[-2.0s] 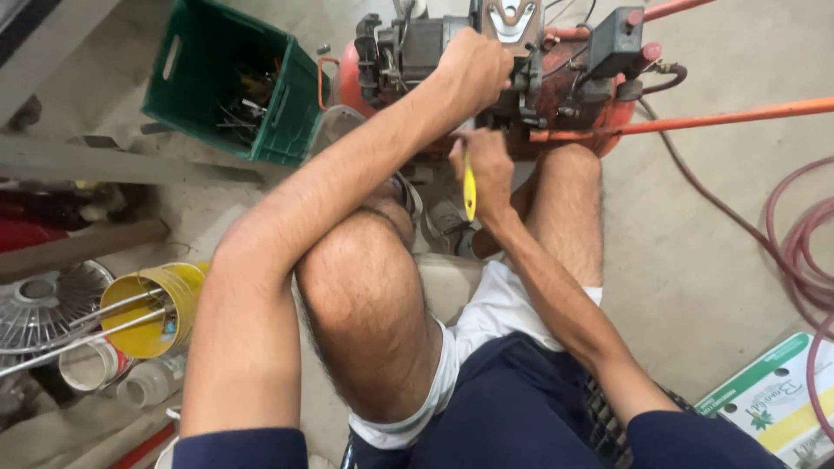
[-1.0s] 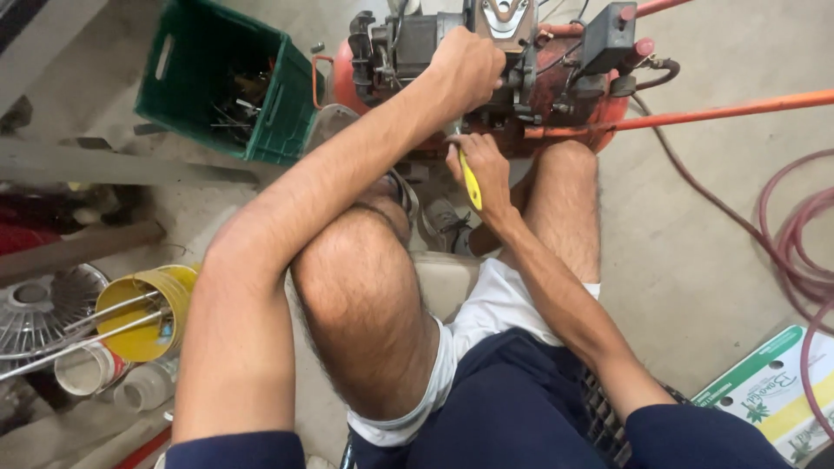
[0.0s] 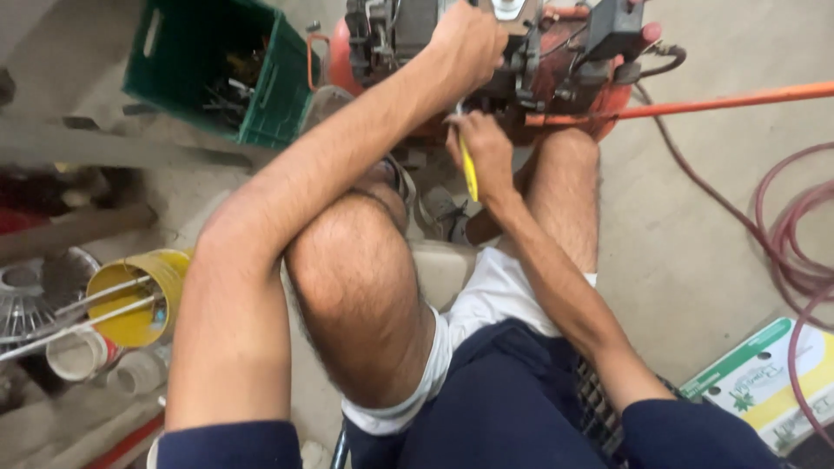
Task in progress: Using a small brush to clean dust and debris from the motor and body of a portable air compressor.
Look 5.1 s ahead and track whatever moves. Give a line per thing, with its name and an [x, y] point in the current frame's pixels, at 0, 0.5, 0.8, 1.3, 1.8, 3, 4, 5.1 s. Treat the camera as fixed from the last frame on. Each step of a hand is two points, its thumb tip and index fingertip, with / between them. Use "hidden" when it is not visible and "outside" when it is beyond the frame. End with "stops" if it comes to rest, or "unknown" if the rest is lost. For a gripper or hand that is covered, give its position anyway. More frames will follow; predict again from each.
yellow-handled paintbrush: [465, 152] [474, 144] [532, 135] [576, 108] [579, 95] [491, 58] [518, 50] [501, 125]
thin metal tube with nut: hidden hidden [475, 57] [461, 63] [464, 63] [462, 60] [456, 64] [475, 54]
left hand: [490, 59]/[475, 59] [491, 65]/[472, 61] [477, 68]/[461, 55] [451, 101]/[460, 84] [462, 96]/[464, 88] [451, 100]/[455, 97] [459, 95]/[464, 90] [456, 74]/[468, 66]
right hand: [457, 136]/[450, 120] [463, 130]/[457, 114] [518, 127]/[528, 106] [557, 104]/[571, 78] [585, 91]/[554, 90] [472, 97]/[462, 69] [495, 60]/[506, 48] [480, 104]/[493, 102]

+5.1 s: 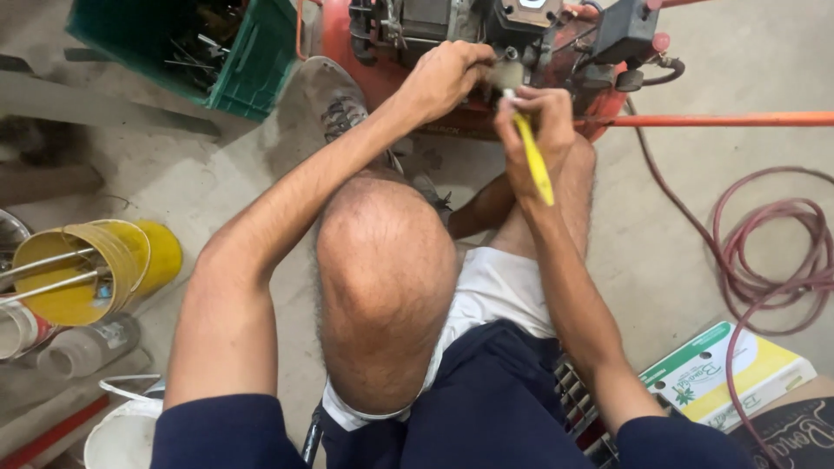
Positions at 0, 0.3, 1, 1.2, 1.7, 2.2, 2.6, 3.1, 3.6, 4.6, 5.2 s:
yellow-handled paintbrush: [524, 130] [512, 138] [554, 108] [568, 113] [541, 118] [545, 109] [555, 124] [534, 130] [509, 131] [456, 158] [467, 146]
thin metal tube with nut: [500, 55] [506, 53] [500, 53] [498, 54] [497, 49] [491, 42] [480, 62] [434, 122] [419, 137] [415, 150] [410, 144]
left hand: [478, 72]/[491, 65] [482, 76]/[494, 61] [471, 70]/[490, 66] [472, 72]/[490, 68] [468, 72]/[487, 63] [466, 69]/[488, 56] [467, 103]/[474, 102] [432, 165]/[437, 156] [409, 206]/[415, 189] [389, 202]/[387, 192] [418, 196]/[390, 173]
right hand: [504, 106]/[521, 106] [489, 115]/[507, 119] [552, 79]/[530, 68] [572, 83]/[559, 63] [537, 91]/[519, 77] [546, 82]/[526, 69] [551, 102]/[534, 101] [499, 144]/[501, 133] [485, 147]/[487, 138] [444, 174]/[457, 176] [453, 159]/[460, 160]

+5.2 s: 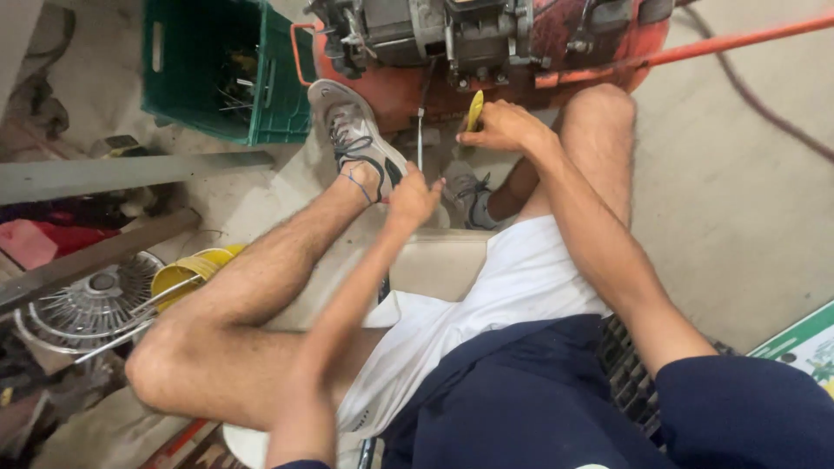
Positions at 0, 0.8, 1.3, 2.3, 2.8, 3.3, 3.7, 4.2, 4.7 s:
yellow-handled paintbrush: [472, 122] [460, 113] [440, 114] [452, 118] [445, 116] [452, 111] [454, 104] [460, 105] [448, 114]
thin metal tube with nut: [421, 135] [410, 114] [411, 106] [413, 112] [408, 107] [409, 103] [407, 106] [406, 113] [410, 105]
left hand: [440, 184]/[411, 168] [400, 145]/[393, 134] [400, 145]/[388, 138] [411, 146]/[401, 136] [408, 146]/[400, 138] [409, 143]/[400, 135] [407, 136]/[397, 127] [410, 148]/[399, 141] [409, 154]/[401, 148]
right hand: [458, 140]/[472, 138] [443, 115]/[437, 114] [426, 115]/[413, 115] [427, 136]/[425, 119] [419, 140]/[417, 129] [422, 130]/[425, 113] [421, 118]/[424, 106] [432, 117]/[434, 105] [422, 134]/[420, 119]

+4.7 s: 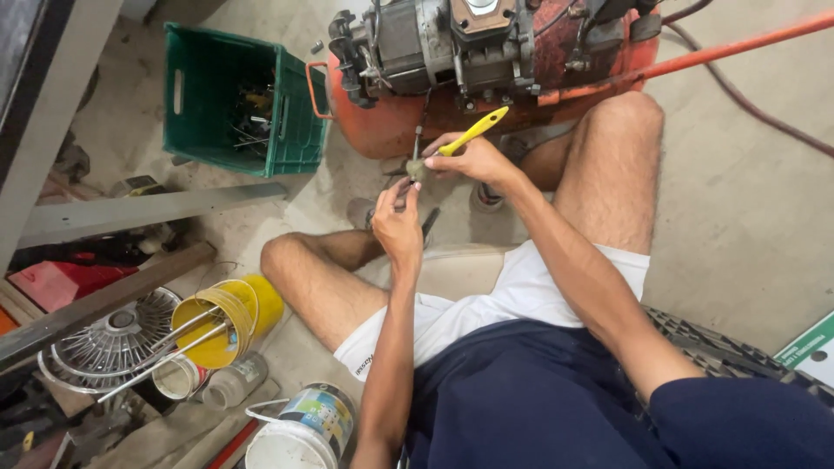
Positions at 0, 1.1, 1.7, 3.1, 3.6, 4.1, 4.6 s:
yellow-handled paintbrush: [453, 146] [452, 150] [468, 136] [515, 122] [486, 142] [449, 176] [443, 168]
thin metal tube with nut: [417, 141] [413, 151] [414, 148] [439, 144] [453, 156] [434, 163] [431, 164]
left hand: [418, 186]/[410, 181] [415, 187]/[409, 183] [411, 182]/[405, 173] [434, 150]/[443, 138] [452, 161]/[462, 150] [429, 185]/[435, 161] [430, 179]/[436, 162]
right hand: [429, 166]/[427, 152] [427, 171]/[428, 162] [438, 155]/[442, 142] [480, 145]/[480, 114] [465, 159]/[478, 140] [450, 189]/[450, 169] [462, 172]/[454, 130]

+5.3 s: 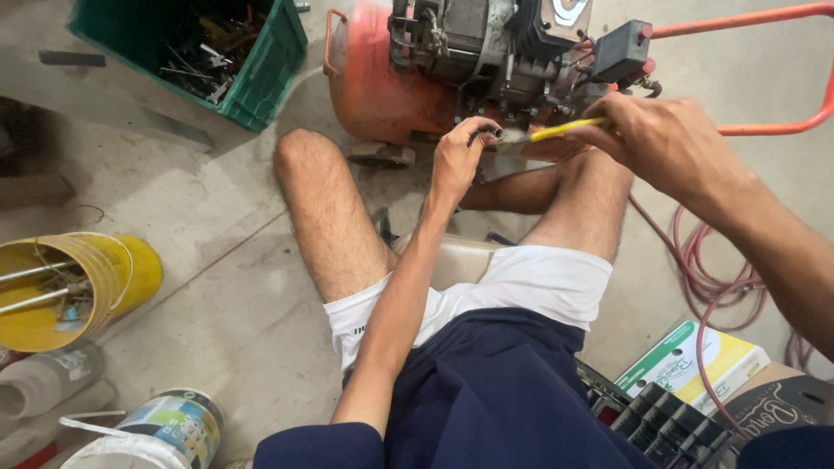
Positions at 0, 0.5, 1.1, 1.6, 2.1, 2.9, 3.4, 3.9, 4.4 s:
right hand: [580, 138]/[611, 123] [601, 122]/[597, 104] [585, 143]/[565, 122] [598, 141]/[577, 119] [584, 143]/[568, 117] [597, 143]/[571, 119] [593, 142]/[552, 123] [587, 137]/[578, 114] [595, 136]/[566, 111]

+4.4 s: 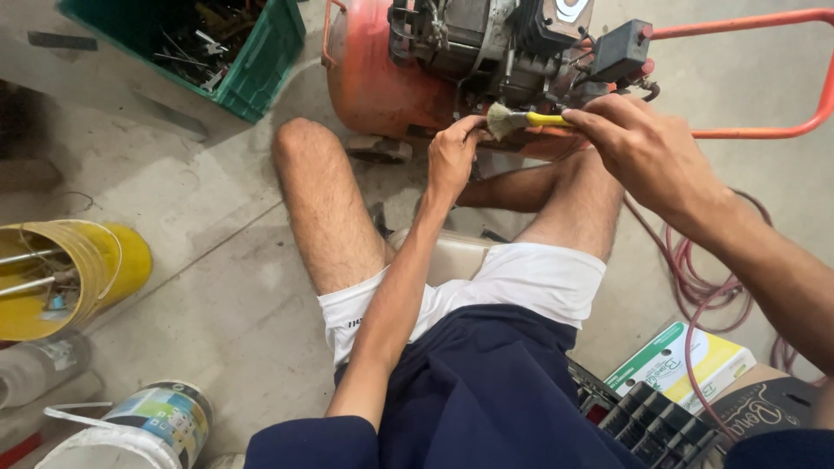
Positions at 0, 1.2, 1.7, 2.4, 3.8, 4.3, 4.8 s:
yellow-handled paintbrush: [550, 120] [541, 154] [528, 160] [562, 135] [556, 144] [564, 139] [570, 133]
right hand: [596, 133]/[569, 107] [570, 173]/[558, 184] [522, 163]/[522, 136] [507, 133]/[508, 103] [503, 142]/[502, 122] [511, 146]/[507, 133] [512, 143]/[512, 130]

